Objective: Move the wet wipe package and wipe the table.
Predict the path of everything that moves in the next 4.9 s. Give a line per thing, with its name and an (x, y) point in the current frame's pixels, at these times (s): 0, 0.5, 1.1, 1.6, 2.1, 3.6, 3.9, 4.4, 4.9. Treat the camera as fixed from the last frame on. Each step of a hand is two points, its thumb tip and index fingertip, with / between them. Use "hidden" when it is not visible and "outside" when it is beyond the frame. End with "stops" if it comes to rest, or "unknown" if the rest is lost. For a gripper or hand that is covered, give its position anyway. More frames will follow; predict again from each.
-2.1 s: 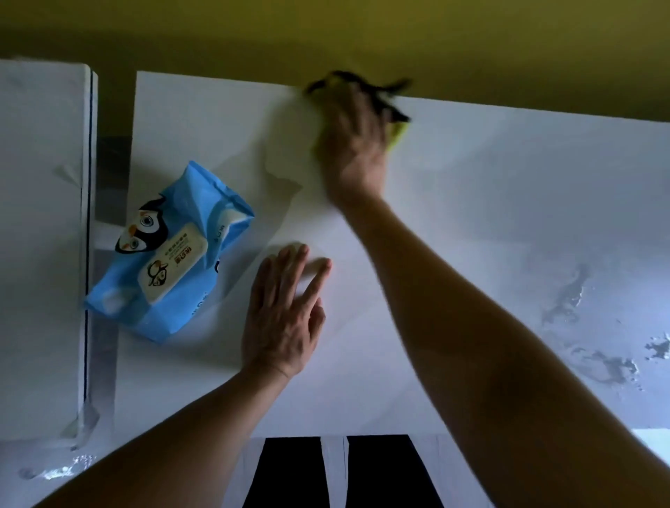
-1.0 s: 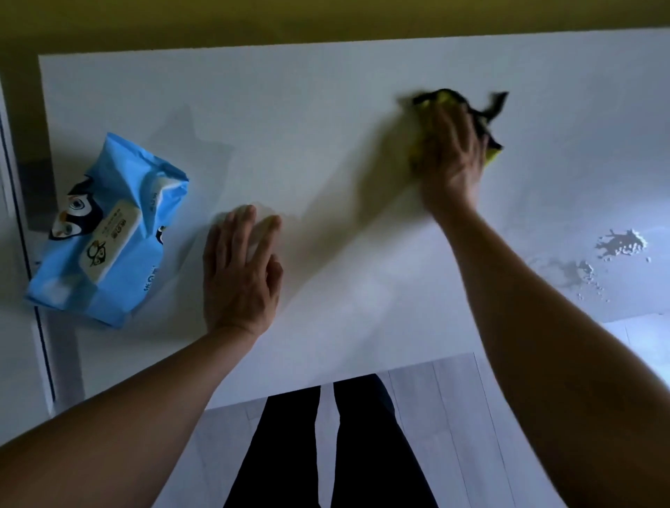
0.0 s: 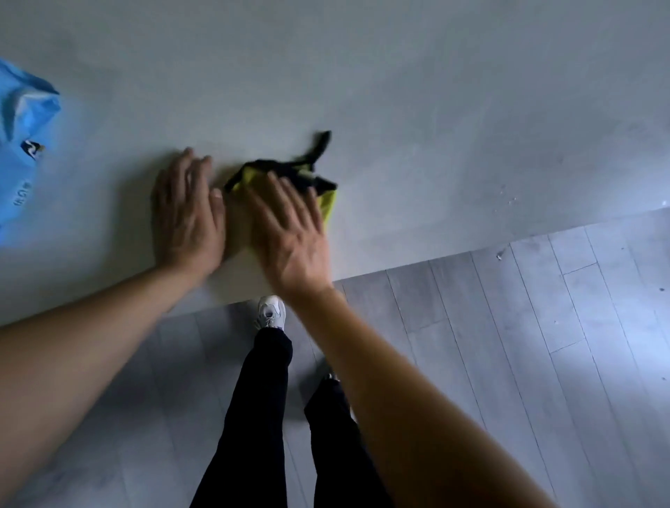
yellow cleaning cloth with black trim: (285, 197) (501, 193) (482, 191) (338, 164) (353, 133) (305, 48) (431, 15) outside outside
left hand: (211, 188)/(203, 160) (257, 200)/(245, 165) (254, 200)/(245, 163) (253, 202)/(245, 166) (256, 201)/(244, 164) (257, 83)/(241, 40) (257, 80)/(241, 37) (255, 78)/(236, 38) (253, 82)/(231, 40)
right hand: (257, 225)/(258, 184) (483, 196)/(497, 167) (453, 204)/(468, 169) (318, 195)/(316, 153) (331, 155)/(331, 115) (279, 76)/(280, 40) (402, 23)/outside (332, 9)/outside outside

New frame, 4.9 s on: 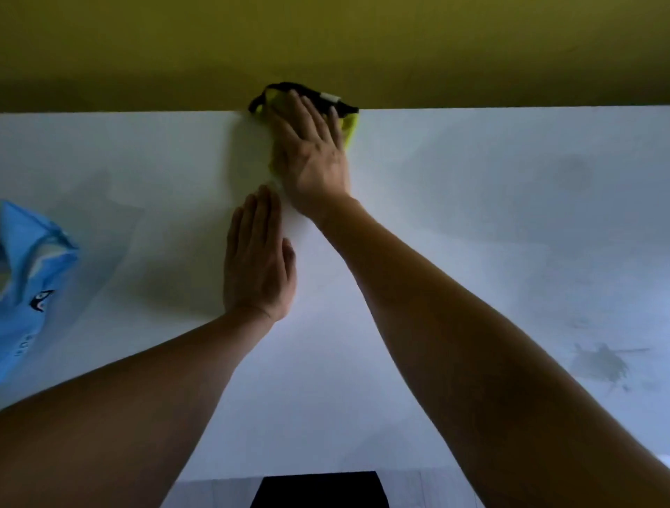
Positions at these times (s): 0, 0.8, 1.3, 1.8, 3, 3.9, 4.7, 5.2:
yellow cleaning cloth with black trim: (307, 124) (347, 149) (480, 196) (425, 357) (495, 385) (667, 346) (660, 305) (571, 260)
left hand: (280, 238)/(265, 193) (280, 238)/(269, 195) (283, 237)/(270, 194) (293, 249)/(296, 227) (423, 370)/(420, 331) (421, 369)/(409, 328) (426, 371)/(410, 329) (417, 348)/(411, 314)
right hand: (282, 151)/(272, 108) (323, 178)/(322, 138) (450, 207)/(457, 176) (390, 381)/(402, 342) (455, 415)/(469, 374) (624, 353)/(645, 316) (612, 309)/(648, 276) (547, 274)/(542, 243)

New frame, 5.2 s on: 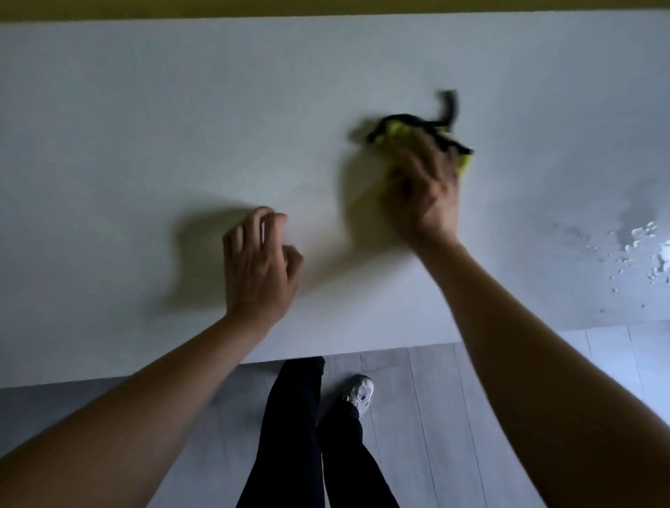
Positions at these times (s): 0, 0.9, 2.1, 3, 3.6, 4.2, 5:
yellow cleaning cloth with black trim: (421, 155) (480, 89) (455, 15) (409, 206) (585, 250) (582, 224) (623, 285)
left hand: (282, 248)/(278, 218) (270, 143)/(256, 96) (272, 144)/(258, 98) (277, 146)/(271, 108) (415, 206)/(421, 169) (412, 205)/(421, 166) (404, 201)/(403, 162)
right hand: (403, 173)/(394, 141) (452, 96)/(475, 61) (431, 21)/outside (383, 226)/(387, 190) (556, 261)/(570, 230) (551, 241)/(562, 205) (593, 297)/(602, 266)

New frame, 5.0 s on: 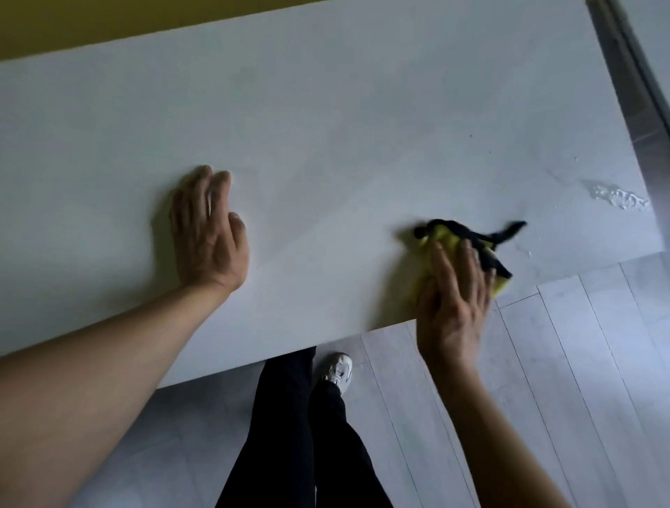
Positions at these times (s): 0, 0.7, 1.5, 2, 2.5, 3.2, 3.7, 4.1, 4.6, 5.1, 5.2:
yellow cleaning cloth with black trim: (461, 262) (435, 157) (398, 88) (383, 37) (230, 28) (236, 38) (367, 77) (363, 181) (619, 166) (487, 232) (575, 216)
left hand: (227, 213)/(217, 174) (228, 212)/(217, 172) (227, 212)/(214, 169) (223, 166)/(213, 139) (216, 114)/(195, 78) (219, 108)/(193, 76) (218, 114)/(203, 77) (250, 129)/(245, 97) (373, 184)/(369, 146) stops
right hand: (436, 279)/(441, 245) (411, 172)/(421, 133) (370, 101)/(377, 67) (361, 58)/(357, 18) (213, 59)/(200, 32) (209, 72)/(207, 40) (341, 100)/(342, 65) (340, 208)/(337, 170) (590, 177)/(592, 148) (470, 257)/(464, 224) (556, 232)/(553, 201)

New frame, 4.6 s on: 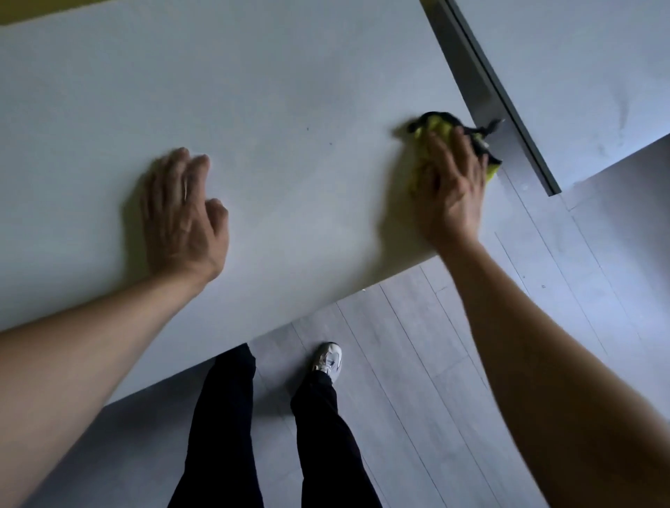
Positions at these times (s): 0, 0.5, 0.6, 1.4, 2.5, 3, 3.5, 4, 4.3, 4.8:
yellow cleaning cloth with black trim: (453, 152) (331, 237) (420, 207) (377, 132) (265, 69) (401, 8) outside outside outside outside
left hand: (206, 200)/(195, 160) (204, 198)/(195, 157) (204, 197)/(194, 156) (200, 190)/(193, 150) (204, 189)/(192, 151) (218, 107)/(194, 58) (213, 103)/(191, 58) stops
right hand: (430, 166)/(430, 136) (318, 264)/(304, 231) (406, 226)/(398, 195) (353, 158)/(351, 119) (245, 98)/(236, 62) (384, 20)/outside (273, 26)/outside (186, 4)/outside outside (227, 19)/outside

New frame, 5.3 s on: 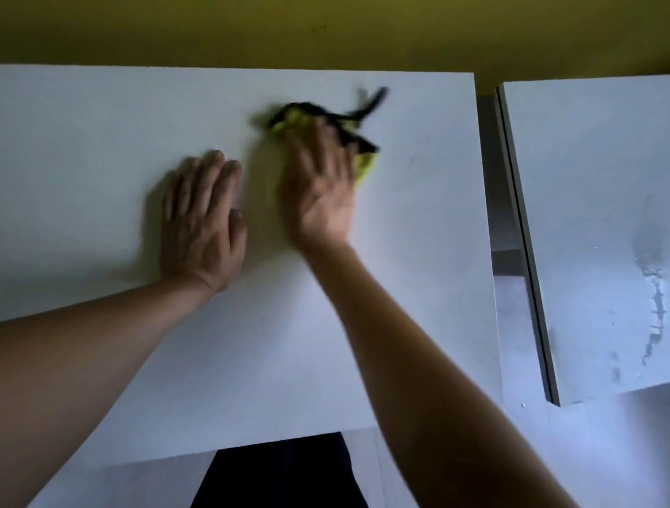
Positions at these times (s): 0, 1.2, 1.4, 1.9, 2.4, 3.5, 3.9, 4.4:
yellow cleaning cloth with black trim: (325, 144) (476, 74) (475, 65) (470, 56) (496, 237) (499, 219) (512, 336) (524, 345)
left hand: (233, 212)/(227, 162) (372, 204)/(382, 158) (372, 200)/(382, 153) (372, 199)/(383, 150) (373, 201)/(384, 154) (375, 193)/(381, 145) (376, 196)/(383, 148) (271, 347)/(311, 318)
right hand: (296, 171)/(299, 131) (452, 88)/(487, 74) (460, 76)/(484, 69) (465, 65)/(479, 62) (479, 253)/(496, 243) (484, 222)/(498, 218) (502, 340)/(513, 335) (514, 348)/(530, 346)

